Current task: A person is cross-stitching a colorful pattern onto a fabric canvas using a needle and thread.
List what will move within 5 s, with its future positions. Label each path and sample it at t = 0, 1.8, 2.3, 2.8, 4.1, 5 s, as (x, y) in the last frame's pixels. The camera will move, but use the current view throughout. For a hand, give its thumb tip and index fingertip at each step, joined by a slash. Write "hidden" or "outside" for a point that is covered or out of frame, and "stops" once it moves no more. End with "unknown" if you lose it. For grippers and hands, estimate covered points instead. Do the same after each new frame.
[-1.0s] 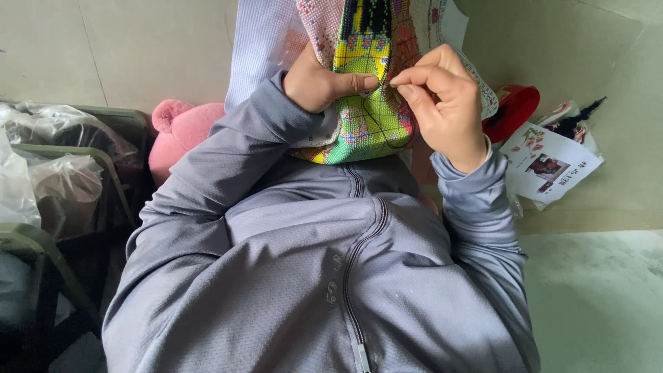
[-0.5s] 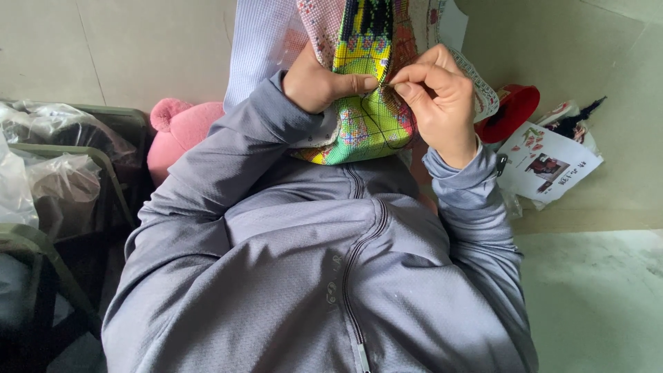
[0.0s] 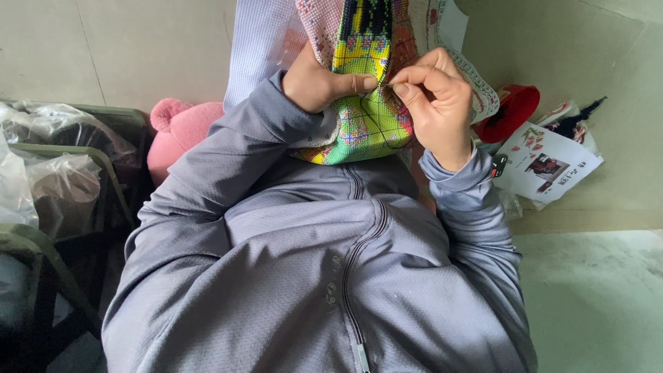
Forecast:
needle with dark thread: (385, 85) hidden (385, 80) (386, 81) (390, 78) (367, 104)
right hand: (397, 78)/(394, 80) (559, 89)/(558, 75) (409, 79)/(397, 72) (414, 87)/(395, 75) (402, 60)/(391, 67) (380, 114)/(376, 116)

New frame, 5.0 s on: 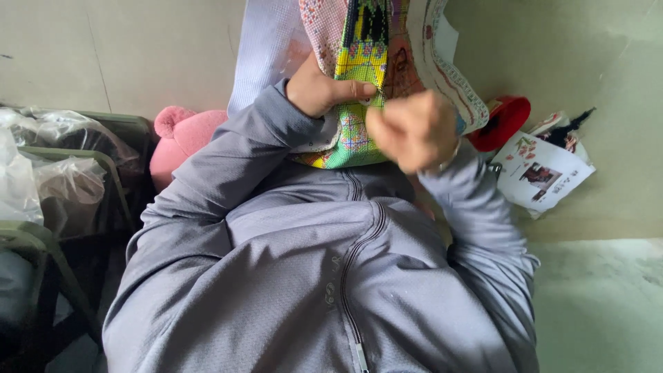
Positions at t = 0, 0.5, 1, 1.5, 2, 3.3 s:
colorful cross-stitch canvas: (362, 83) (373, 86) (370, 94) (360, 86) stops
needle with dark thread: (366, 106) (604, 329) (475, 200) (378, 102) (385, 93) (386, 92)
left hand: (374, 88)/(375, 50) (385, 96)/(389, 63) (382, 109)/(385, 73) (371, 93)/(374, 65) (371, 95)/(371, 63) (374, 92)/(371, 56)
right hand: (378, 115)/(374, 117) (600, 344)/(588, 346) (420, 140)/(418, 139) (385, 105)/(384, 100) (398, 94)/(394, 90) (395, 84)/(390, 86)

